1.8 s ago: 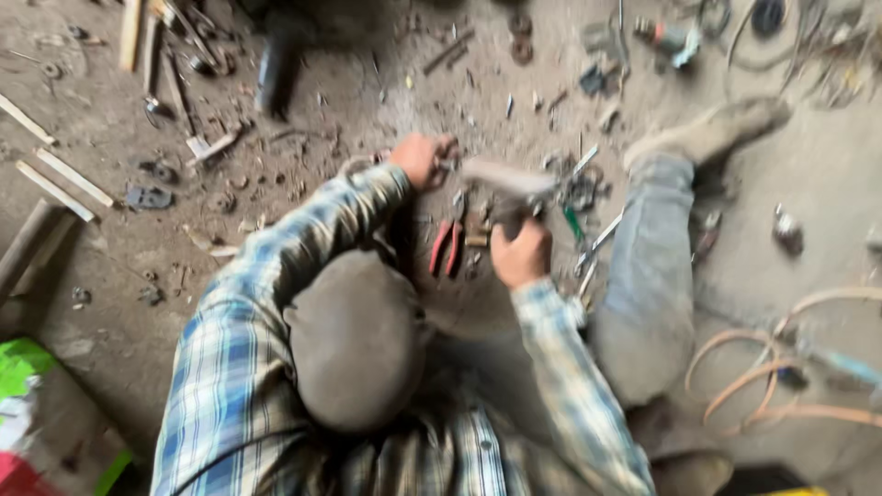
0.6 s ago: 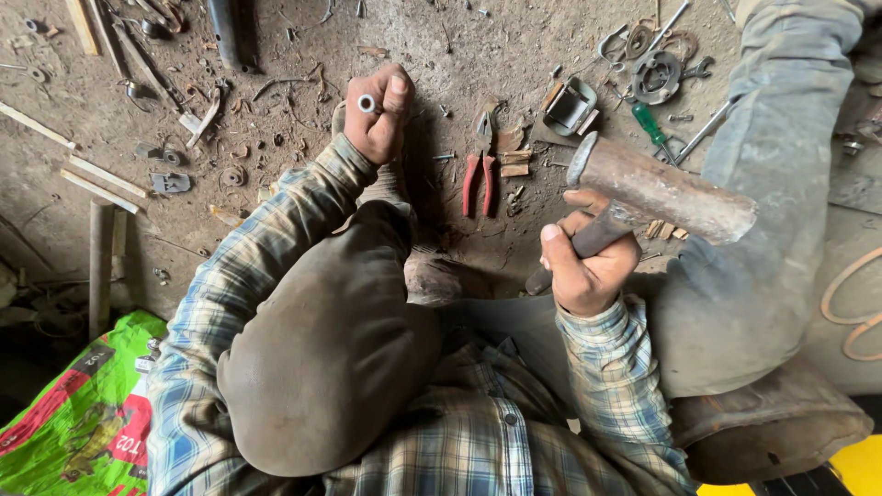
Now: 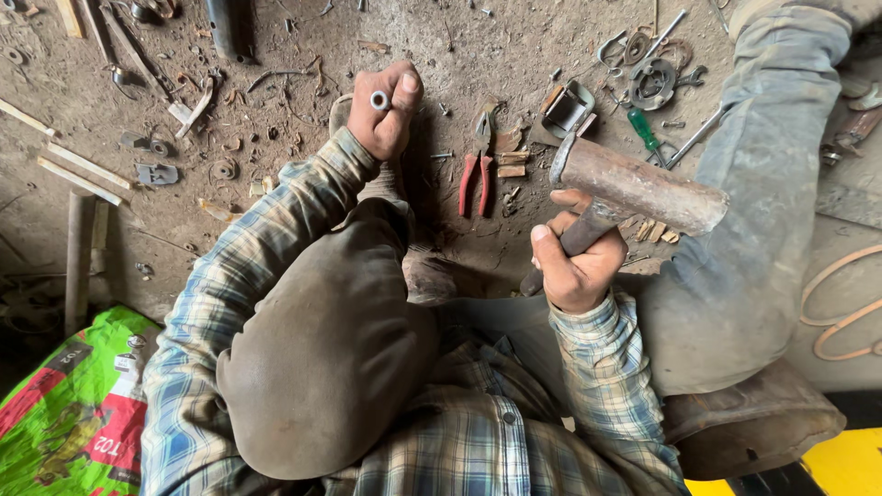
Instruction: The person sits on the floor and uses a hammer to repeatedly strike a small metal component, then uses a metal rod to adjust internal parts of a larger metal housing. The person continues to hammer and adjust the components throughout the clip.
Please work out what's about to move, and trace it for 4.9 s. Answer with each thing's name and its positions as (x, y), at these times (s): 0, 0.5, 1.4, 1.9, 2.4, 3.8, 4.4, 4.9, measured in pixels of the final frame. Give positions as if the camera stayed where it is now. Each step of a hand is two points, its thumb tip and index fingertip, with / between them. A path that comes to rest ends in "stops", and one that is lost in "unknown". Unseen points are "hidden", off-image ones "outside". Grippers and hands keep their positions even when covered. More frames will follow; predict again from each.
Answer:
hammer with cylindrical steel head: (613, 204) (727, 181) (724, 246) (482, 243) stops
long thin metal rod: (380, 102) (430, 103) (462, 106) (321, 81) (517, 69) (635, 284) stops
metal motor stator housing: (393, 102) (393, 102) (393, 102) (393, 102) (393, 102) outside outside outside
left hand: (412, 78)/(403, 108) (443, 90)/(439, 96) (459, 96)/(460, 87) (354, 73)/(360, 68) (523, 93)/(533, 72) outside outside outside
right hand: (540, 228)/(551, 212) (575, 237)/(604, 210) (548, 201)/(551, 139) (639, 167)/(658, 132) (503, 189)/(506, 154) outside (878, 488)/outside outside

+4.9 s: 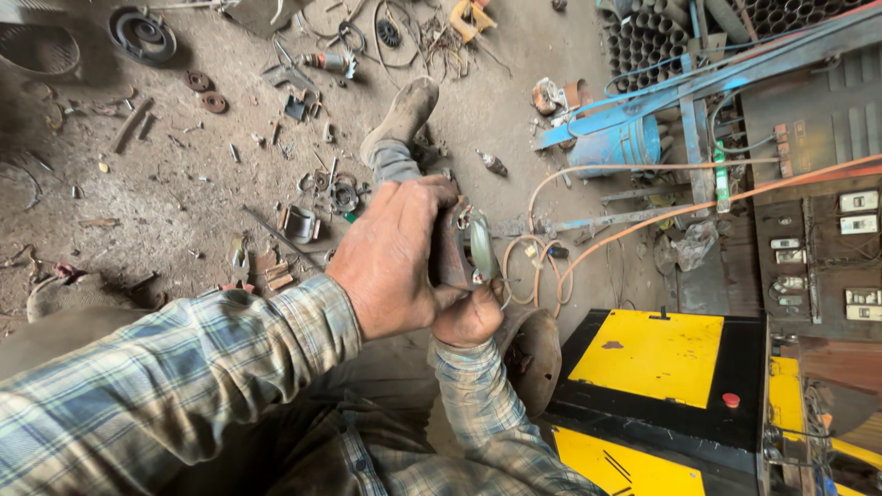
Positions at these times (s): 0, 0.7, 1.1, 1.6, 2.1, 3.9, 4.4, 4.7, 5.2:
metal motor stator housing: (463, 248) (459, 261) (431, 278) (440, 284) (441, 290) hidden hidden (145, 247) (145, 247)
left hand: (455, 284)/(447, 189) (440, 287)/(454, 193) (413, 274)/(446, 181) (394, 305)/(441, 201) (395, 325)/(432, 199) unknown
right hand: (489, 272)/(475, 230) (451, 279)/(470, 214) (440, 295)/(448, 281) (436, 331)/(422, 321) (437, 345)/(424, 330) (258, 346)/(254, 330) (256, 380)/(247, 361) (260, 380)/(253, 363) (256, 362)/(260, 362)

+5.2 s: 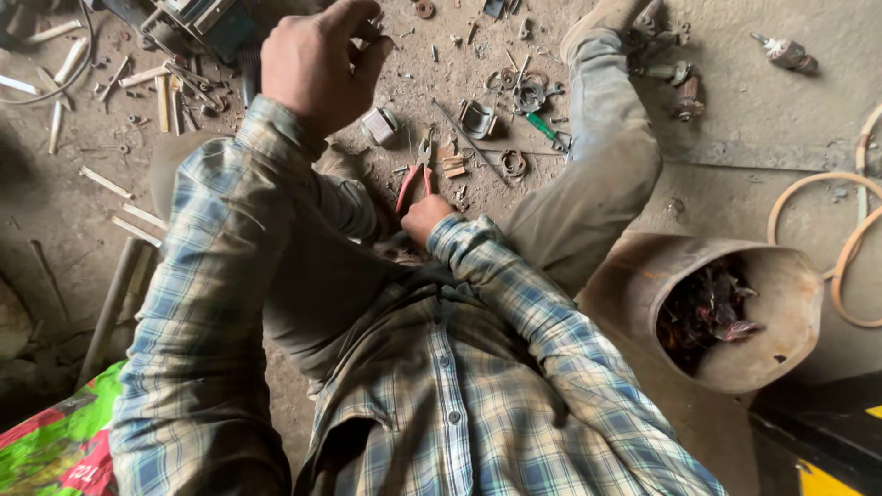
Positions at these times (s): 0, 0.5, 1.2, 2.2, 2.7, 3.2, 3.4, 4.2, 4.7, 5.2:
hammer with cylindrical steel head: hidden (471, 118) (567, 32) (536, 23) (527, 36) (524, 39) (517, 44) outside outside outside
long thin metal rod: (471, 143) (471, 143) (451, 145) (367, 79) (369, 82) (367, 82) (367, 81) (391, 83) (398, 87) (395, 93)
left hand: (376, 38)/(372, 19) (441, 31)/(435, 31) (429, 107)/(416, 118) (377, 77)/(378, 74) (382, 81)/(375, 79) (381, 80)/(376, 80) (382, 79)/(376, 79) (399, 84)/(390, 89) (403, 87)/(396, 89) (410, 97)/(401, 85)
right hand: (420, 227)/(425, 229) (525, 161)/(523, 142) (524, 70)/(534, 56) (496, 73)/(509, 58) (492, 79)/(502, 64) (491, 82)/(501, 64) (487, 89)/(499, 70) (516, 40)/(530, 2) (517, 26)/outside (475, 54)/(497, 2)

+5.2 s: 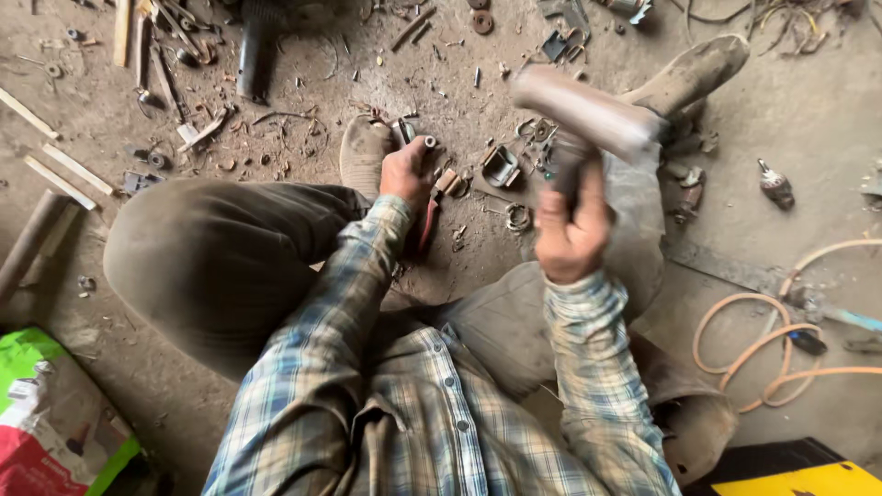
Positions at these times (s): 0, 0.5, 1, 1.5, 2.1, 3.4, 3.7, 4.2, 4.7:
hammer with cylindrical steel head: (579, 131) (568, 166) (546, 170) (552, 172) (538, 172) (594, 273) (545, 187) (551, 198) (559, 200)
long thin metal rod: (427, 142) (417, 123) (431, 130) (433, 132) (440, 152) (450, 158) (443, 146) (443, 132) (441, 144)
left hand: (444, 153)/(436, 138) (432, 123)/(437, 121) (441, 131)/(443, 129) (444, 135)/(447, 137) (440, 153)/(451, 147) (443, 164)/(449, 147) (437, 159)/(445, 145) (457, 138)/(460, 131) (452, 148)/(458, 144)
right hand: (548, 185)/(587, 136) (535, 211)/(573, 173) (525, 215)/(563, 177) (530, 217)/(567, 180) (523, 220)/(558, 185) (522, 227)/(520, 201) (525, 218)/(540, 196) (535, 229)/(551, 209) (540, 230)/(554, 207)

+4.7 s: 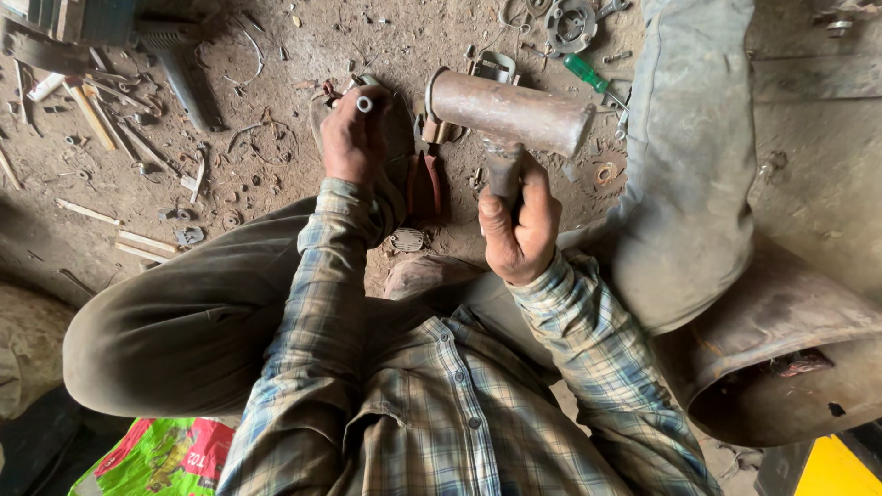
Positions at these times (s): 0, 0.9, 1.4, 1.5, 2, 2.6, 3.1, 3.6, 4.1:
hammer with cylindrical steel head: (504, 138) (494, 142) (462, 161) (461, 163) (474, 150) (473, 143) (516, 115) (517, 108) (503, 117)
long thin metal rod: (364, 105) (355, 100) (357, 101) (357, 101) (359, 102) (319, 89) (328, 97) (304, 86) (335, 85)
left hand: (381, 100)/(383, 93) (376, 97)/(377, 91) (395, 139)/(402, 104) (396, 129)/(399, 101) (378, 98)/(382, 89) (308, 74)/(310, 63) (234, 87)/(257, 88) (319, 73)/(319, 72) (348, 80)/(353, 82)
right hand: (485, 196)/(506, 147) (480, 197)/(501, 153) (461, 212)/(475, 174) (464, 211)/(480, 165) (470, 202)/(483, 164) (471, 200)/(487, 147) (492, 184)/(504, 135) (492, 176)/(507, 127) (482, 186)/(504, 127)

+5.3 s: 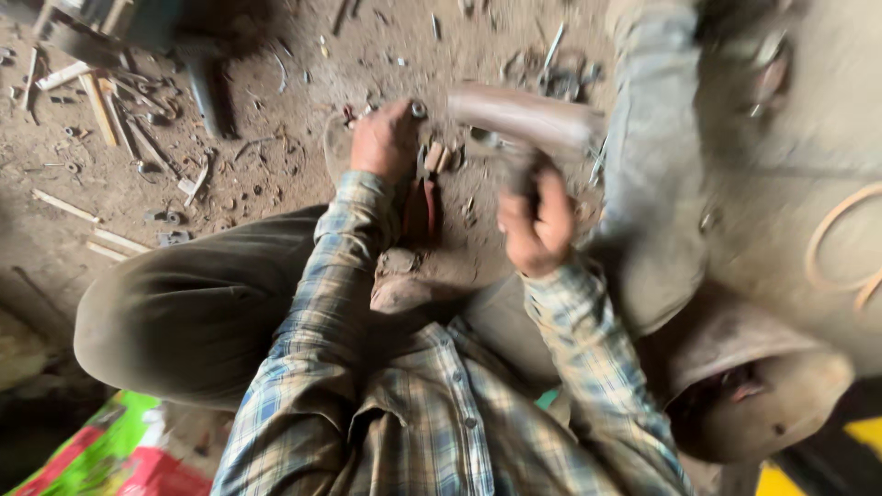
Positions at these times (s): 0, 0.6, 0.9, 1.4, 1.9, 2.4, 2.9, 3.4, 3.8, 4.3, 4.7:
hammer with cylindrical steel head: (521, 138) (426, 162) (539, 79) (587, 60) (579, 75) (588, 82) (602, 63) (576, 67) (570, 68) (578, 77) (574, 78)
long thin metal rod: (415, 110) (385, 134) (425, 163) (343, 96) (344, 92) (425, 155) (318, 96) (338, 77) (320, 105) (353, 18) (368, 74)
left hand: (422, 118)/(417, 112) (406, 157)/(401, 130) (420, 179)/(437, 145) (356, 91)/(360, 84) (380, 118)/(383, 113) (442, 201)/(461, 189) (376, 84)/(392, 77) (371, 75)/(414, 50) (387, 118)/(394, 92) (354, 35)/(349, 12) (382, 67)/(384, 70)
right hand: (512, 192)/(518, 159) (450, 184)/(457, 129) (517, 156)/(534, 111) (546, 138)/(564, 92) (542, 146)/(553, 111) (544, 151)/(561, 112) (555, 137)/(569, 102) (540, 135)/(556, 98) (534, 139)/(544, 112) (536, 151)/(550, 114) (532, 150)/(547, 115)

